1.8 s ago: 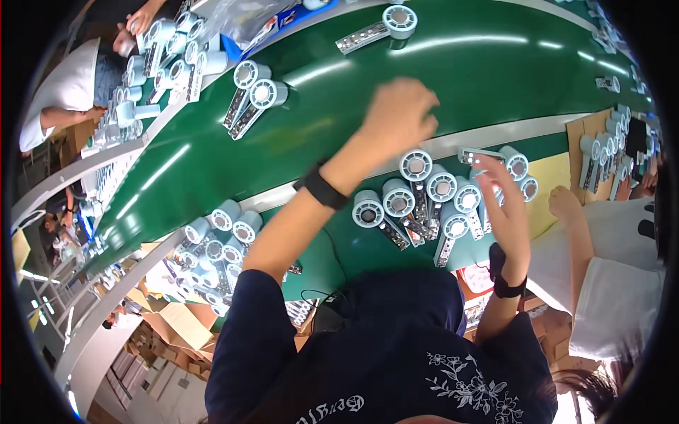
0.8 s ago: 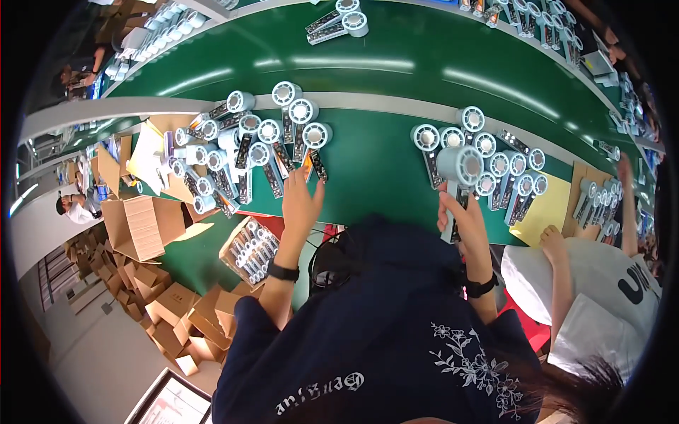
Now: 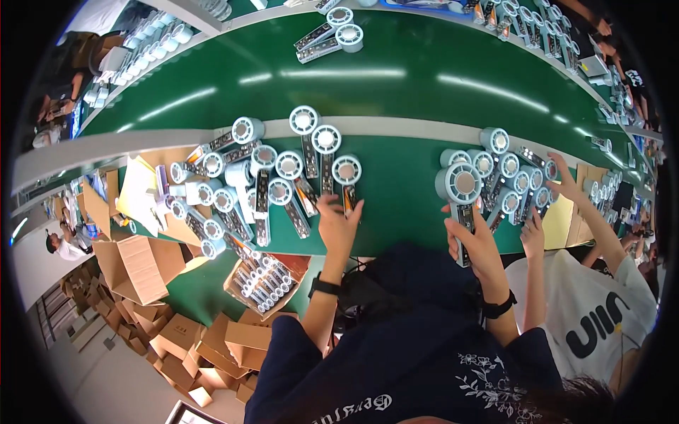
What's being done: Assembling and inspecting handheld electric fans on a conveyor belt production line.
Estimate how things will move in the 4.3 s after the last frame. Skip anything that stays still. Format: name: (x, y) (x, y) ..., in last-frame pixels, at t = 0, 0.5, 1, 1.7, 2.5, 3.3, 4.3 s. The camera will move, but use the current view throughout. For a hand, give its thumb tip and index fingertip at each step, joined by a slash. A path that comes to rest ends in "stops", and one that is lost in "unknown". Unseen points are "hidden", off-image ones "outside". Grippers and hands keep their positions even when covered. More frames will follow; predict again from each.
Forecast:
light blue handheld fan: (462, 198) (418, 147) (423, 135) (517, 229) (536, 277) (534, 273) (528, 269)
light blue handheld fan: (347, 179) (350, 185) (359, 168) (466, 216) hidden (530, 314) (519, 306)
left hand: (360, 204)/(333, 196) (365, 219)/(345, 211) (377, 214)/(368, 201) (434, 250)/(448, 217) unknown
right hand: (449, 221)/(445, 210) (409, 173)/(408, 166) (416, 163)/(411, 149) (503, 274)/(490, 220) (513, 321)/(521, 270) (509, 323)/(522, 273) (510, 321)/(516, 268)

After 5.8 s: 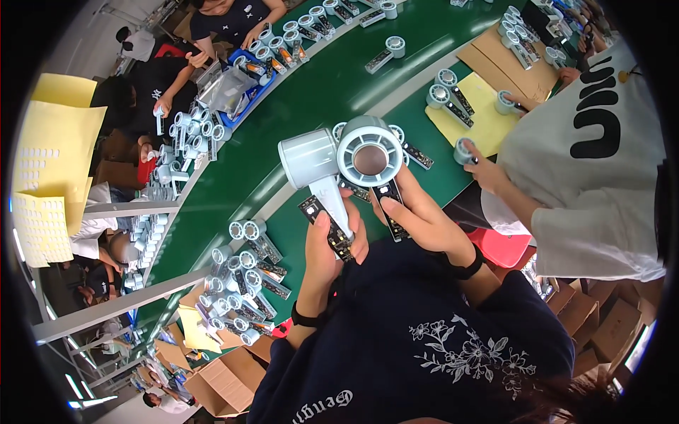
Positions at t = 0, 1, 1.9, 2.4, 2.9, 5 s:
light blue handheld fan: (376, 170) (455, 148) (442, 134) stops
light blue handheld fan: hidden (423, 142) (407, 125) stops
light blue handheld fan: (388, 51) (388, 51) (352, 57) (315, 116) (291, 188) (238, 276)
light blue handheld fan: (256, 235) (256, 235) (256, 235) (256, 235) (261, 232) (267, 249)
right hand: (383, 203)/(372, 171) (457, 156)/(451, 150) (439, 135)/(434, 130) (363, 138)/(362, 138) (357, 184)/(352, 179) (324, 263)/(310, 229)

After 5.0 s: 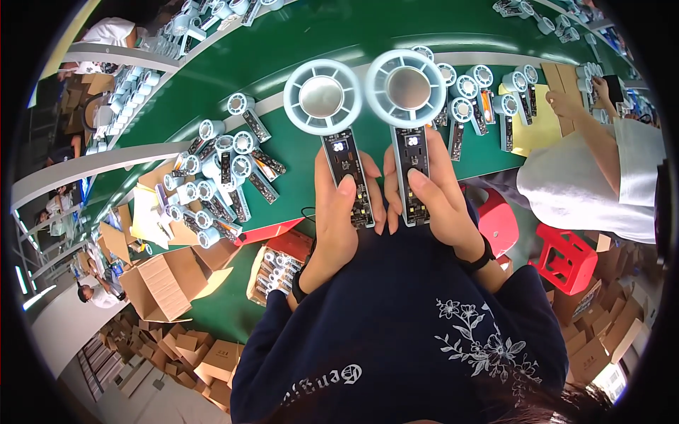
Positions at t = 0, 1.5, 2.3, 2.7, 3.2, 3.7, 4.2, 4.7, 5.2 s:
light blue handheld fan: (408, 114) (410, 123) (394, 110) (412, 109) (456, 99) (476, 99) (499, 106) (485, 147) (499, 149)
light blue handheld fan: (331, 122) (340, 138) (322, 126) (350, 113) (415, 89) (445, 85) (456, 40) (482, 68) (480, 63)
left hand: (344, 175)/(352, 140) (348, 183)/(363, 162) (336, 157)/(344, 129) (357, 147)/(358, 118) (407, 124)/(409, 100) (429, 117)/(430, 101) (449, 67)/(440, 67) (463, 82)/(460, 69) (270, 29)/(267, 10)
right hand: (413, 172)/(399, 124) (414, 185)/(405, 125) (403, 152)/(390, 112) (420, 146)/(412, 96) (452, 133)/(451, 92) (468, 133)/(471, 88) (482, 132)/(483, 112) (477, 161)/(482, 152) (485, 161)/(485, 170)

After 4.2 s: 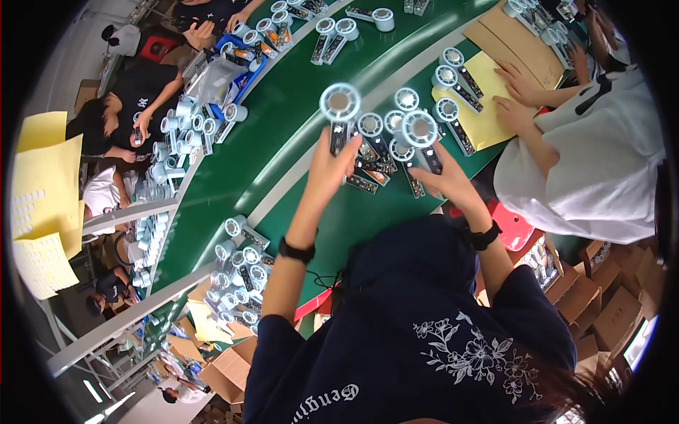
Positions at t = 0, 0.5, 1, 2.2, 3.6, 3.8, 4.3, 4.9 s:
light blue handheld fan: (422, 138) (447, 164) (460, 159) (447, 164) stops
light blue handheld fan: (339, 114) (407, 88) (400, 87) stops
light blue handheld fan: (231, 117) (231, 117) (231, 117) (275, 231) (300, 217) (299, 223) (304, 227) (307, 227)
light blue handheld fan: (240, 230) (240, 230) (240, 230) (240, 230) (271, 235) (261, 250) (263, 258) (265, 259)
left hand: (355, 136)/(354, 133) (399, 111)/(392, 97) (225, 151)/(213, 136) (264, 253)/(249, 252) (284, 255)/(293, 240) (278, 273)/(284, 250) (285, 283)/(282, 255) (289, 288)/(291, 258)
right hand: (418, 174)/(418, 144) (449, 180)/(452, 166) (456, 176)/(461, 183) (298, 270)/(287, 246) (313, 260)/(297, 234) (311, 268)/(294, 239) (316, 277)/(295, 243) (318, 281)/(296, 246)

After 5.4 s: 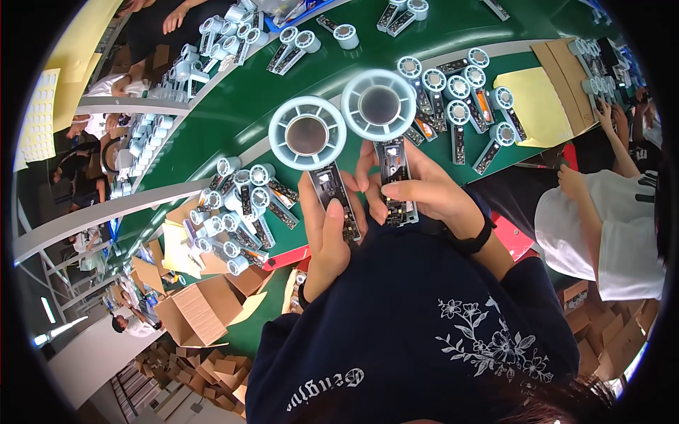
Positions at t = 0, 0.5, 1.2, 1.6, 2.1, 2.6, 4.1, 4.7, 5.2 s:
light blue handheld fan: (384, 127) (386, 129) (388, 134) (392, 127) (421, 111) (486, 85) (512, 104) (451, 47) hidden
light blue handheld fan: (316, 154) (326, 160) (320, 160) (326, 160) (333, 152) (393, 125) (478, 91) (478, 91) hidden
light blue handheld fan: (342, 33) (342, 33) (342, 33) (342, 33) (342, 33) (342, 33) (342, 33) (252, 66) (369, 127)
left hand: (336, 200)/(329, 164) (338, 208)/(333, 168) (337, 210)/(333, 167) (337, 194)/(335, 160) (345, 185)/(343, 152) (396, 156)/(399, 147) (297, 78)/(285, 62) (280, 112)/(269, 111) (304, 186)/(282, 184)
right hand: (386, 192)/(361, 147) (395, 187)/(362, 149) (392, 190)/(362, 154) (395, 166)/(366, 146) (402, 155)/(380, 128) (449, 132)/(430, 113) (510, 127)/(515, 122) (347, 117)/(339, 83) (382, 152)/(383, 143)

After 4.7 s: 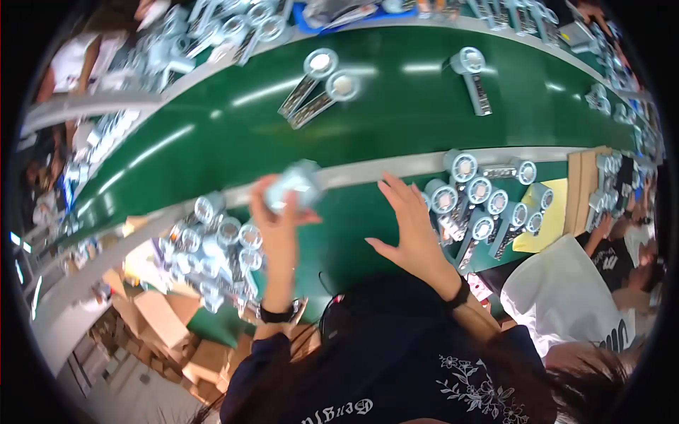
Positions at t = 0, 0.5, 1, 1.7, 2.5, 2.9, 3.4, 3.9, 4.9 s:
light blue handheld fan: (292, 191) (405, 265) (413, 329) (444, 401) (446, 406) (448, 415) (450, 408) (449, 404) (455, 399)
light blue handheld fan: (251, 236) (251, 236) (269, 215) (347, 311) (367, 359) (373, 357) (378, 360) (378, 355) (382, 345)
left hand: (294, 192)/(274, 177) (300, 258)/(276, 253) (297, 224)/(285, 225) (347, 344)/(366, 311) (360, 394)/(387, 348) (369, 391)/(392, 346) (371, 394)/(396, 348) (373, 388)/(395, 343) (376, 379)/(397, 337)
right hand: (382, 230)/(387, 188) (403, 264)/(404, 249) (412, 296)/(407, 275) (437, 381)/(424, 333) (434, 391)/(426, 341) (430, 392)/(425, 342) (432, 389)/(427, 337) (430, 388)/(428, 339) (433, 387)/(432, 333)

